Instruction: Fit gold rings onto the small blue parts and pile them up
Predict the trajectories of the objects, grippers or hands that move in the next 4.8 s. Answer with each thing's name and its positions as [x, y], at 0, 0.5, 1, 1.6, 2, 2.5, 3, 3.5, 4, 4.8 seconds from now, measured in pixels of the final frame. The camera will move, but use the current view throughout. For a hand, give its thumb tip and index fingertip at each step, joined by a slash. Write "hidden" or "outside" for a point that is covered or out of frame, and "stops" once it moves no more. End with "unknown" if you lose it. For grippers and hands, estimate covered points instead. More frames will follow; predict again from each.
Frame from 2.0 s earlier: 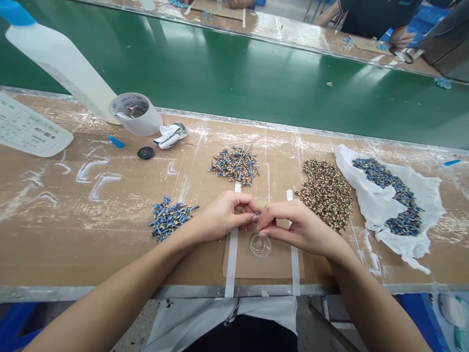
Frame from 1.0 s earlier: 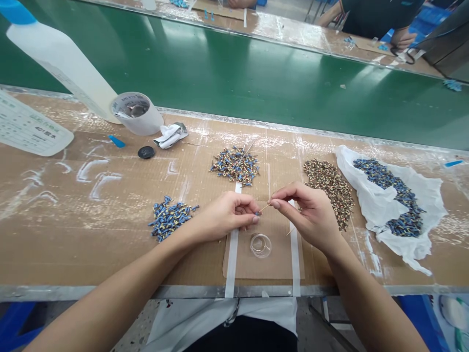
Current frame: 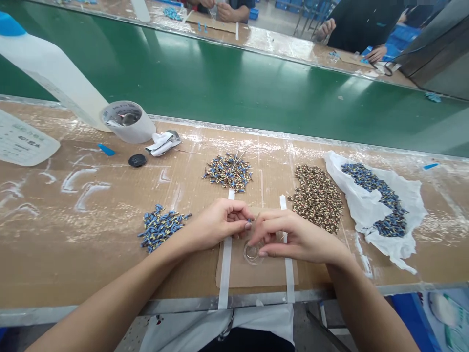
small blue part: [249, 222] [250, 221] [249, 220] [250, 219] [249, 216] [251, 211] [250, 209] [251, 210] [251, 215] [249, 210]
small gold ring: hidden hidden [298, 176] [302, 171] [271, 193] [258, 203] [254, 205] [254, 207] [253, 211] [252, 206]
left hand: [254, 226]/[254, 227] [253, 226]/[252, 226] [254, 225]/[252, 225] [252, 224]/[251, 225] [252, 220]/[252, 220] [251, 216]/[251, 220] [247, 213]/[245, 219] [249, 214]/[247, 220] [249, 218]/[241, 229] [248, 214]/[246, 219]
right hand: [261, 258]/[252, 252] [305, 173]/[303, 179] [303, 181]/[297, 180] [305, 174]/[301, 170] [273, 198]/[266, 193] [262, 207]/[253, 202] [256, 208]/[254, 205] [256, 212]/[254, 211] [255, 216]/[254, 218] [252, 209]/[253, 211]

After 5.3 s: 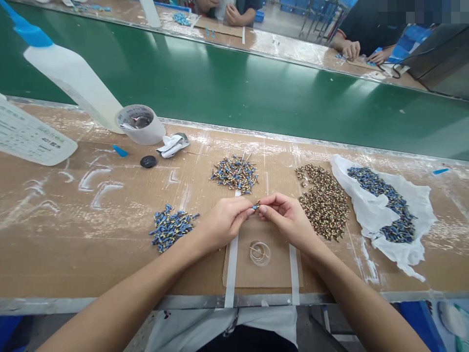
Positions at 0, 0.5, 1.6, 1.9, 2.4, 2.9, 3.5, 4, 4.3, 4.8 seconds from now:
left hand: [252, 211]/[250, 222] [254, 212]/[252, 224] [256, 212]/[250, 227] [257, 214]/[250, 228] [261, 215]/[255, 229] [260, 214]/[254, 228] [259, 210]/[250, 230] [255, 217]/[248, 226] stops
right hand: [260, 208]/[260, 207] [261, 207]/[260, 215] [266, 203]/[263, 222] [263, 205]/[267, 226] [262, 205]/[261, 225] [266, 204]/[266, 224] [270, 200]/[266, 223] [263, 205]/[269, 224] [262, 207]/[266, 223] [257, 210]/[265, 225]

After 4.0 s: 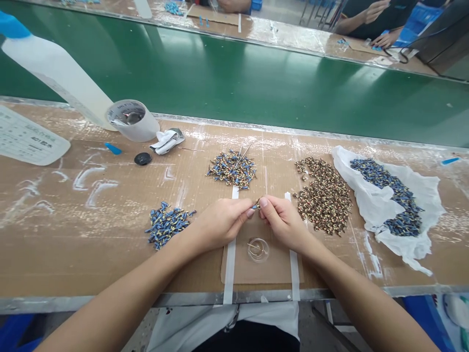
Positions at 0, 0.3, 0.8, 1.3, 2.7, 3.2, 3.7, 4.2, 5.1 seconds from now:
small blue part: [254, 206] [254, 206] [252, 210] [254, 208] [252, 204] [214, 171] hidden hidden hidden
small gold ring: [258, 203] [257, 204] [254, 207] [256, 206] [255, 202] [216, 169] hidden hidden hidden
small blue part: hidden hidden hidden hidden hidden hidden hidden [225, 204] [233, 209]
left hand: [252, 213]/[245, 223] [251, 212]/[245, 221] [252, 215]/[247, 224] [251, 214]/[246, 224] [248, 207]/[240, 219] [210, 174]/[214, 177] [192, 215]/[190, 217] [226, 205]/[225, 204] [232, 209]/[234, 213]
right hand: [260, 200]/[266, 220] [258, 203]/[263, 219] [254, 206]/[262, 221] [256, 203]/[263, 220] [255, 200]/[261, 218] [257, 203]/[262, 220] [257, 205]/[262, 220] [261, 203]/[265, 216] [257, 235]/[259, 235]

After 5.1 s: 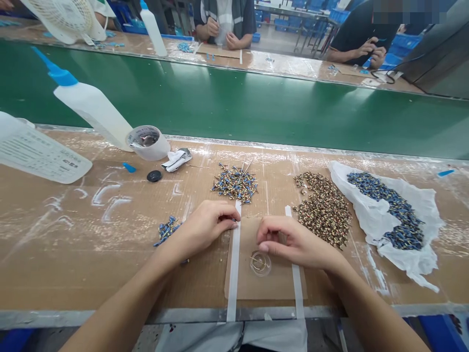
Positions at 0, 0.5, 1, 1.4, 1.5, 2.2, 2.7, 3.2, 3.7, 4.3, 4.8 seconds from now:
wooden toothpick: [257, 260] [258, 260] [262, 253] [268, 223] [268, 218] [262, 223] [262, 223] [263, 226] [262, 259] stops
small blue part: [237, 222] [246, 224] [251, 225] [257, 228] [256, 228] [256, 228] [255, 228] [256, 229] [255, 226] stops
small gold ring: hidden hidden hidden hidden hidden hidden hidden hidden hidden [305, 187] [290, 196]
left hand: [237, 222]/[238, 226] [247, 226]/[247, 228] [253, 227]/[253, 227] [261, 234]/[258, 232] [261, 234]/[258, 232] [260, 233]/[257, 234] [260, 234]/[257, 235] [259, 235]/[256, 237] [257, 231]/[255, 233] [258, 231]/[255, 231] [258, 228]/[256, 228]
right hand: [260, 247]/[262, 248] [257, 259]/[259, 260] [263, 247]/[267, 249] [275, 217]/[277, 219] [278, 213]/[279, 213] [270, 221]/[272, 222] [271, 223]/[272, 224] [270, 226]/[272, 229] [266, 263]/[263, 264] [308, 189]/[306, 192] [291, 196]/[293, 198]

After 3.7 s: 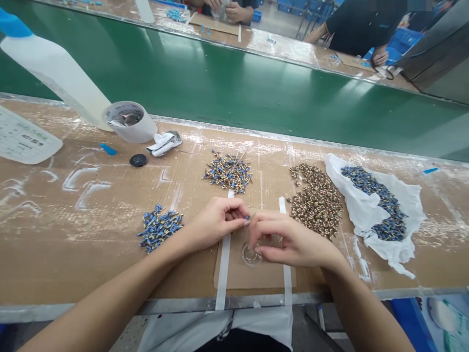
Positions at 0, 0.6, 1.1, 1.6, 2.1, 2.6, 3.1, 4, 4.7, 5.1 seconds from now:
small gold ring: hidden [299, 179] [284, 188] [252, 208] [253, 211] [250, 217] [253, 210] [252, 211] [251, 215] [251, 208]
right hand: [257, 256]/[255, 256] [303, 181]/[300, 185] [286, 188]/[288, 190] [255, 212]/[257, 211] [255, 216]/[256, 217] [251, 222]/[255, 223] [254, 215]/[257, 216] [252, 218]/[255, 220] [252, 219]/[257, 222] [253, 211]/[252, 212]

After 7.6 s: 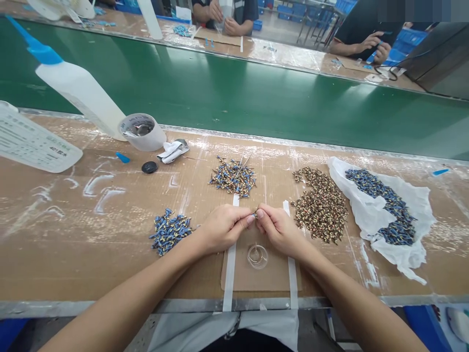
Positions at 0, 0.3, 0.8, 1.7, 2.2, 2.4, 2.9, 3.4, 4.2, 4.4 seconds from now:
small blue part: [254, 215] [253, 216] [254, 213] [254, 216] [254, 208] [235, 185] hidden hidden hidden hidden
small gold ring: [256, 213] [255, 213] [257, 212] [257, 213] [257, 206] [236, 183] hidden hidden hidden hidden
small blue part: hidden hidden hidden hidden hidden hidden hidden [191, 217] [218, 209] [221, 212]
left hand: [253, 220]/[246, 232] [253, 222]/[240, 234] [254, 219]/[246, 229] [253, 224]/[242, 235] [252, 213]/[249, 227] [237, 189]/[229, 203] [193, 196]/[188, 202] [184, 219]/[180, 223] [210, 209]/[217, 214] [216, 211]/[222, 219]
right hand: [256, 212]/[261, 228] [253, 216]/[263, 229] [259, 209]/[265, 227] [255, 217]/[265, 231] [261, 209]/[258, 227] [261, 209]/[255, 226] [260, 211]/[255, 227] [260, 211]/[256, 227] [303, 182]/[297, 179] [298, 184]/[292, 183]

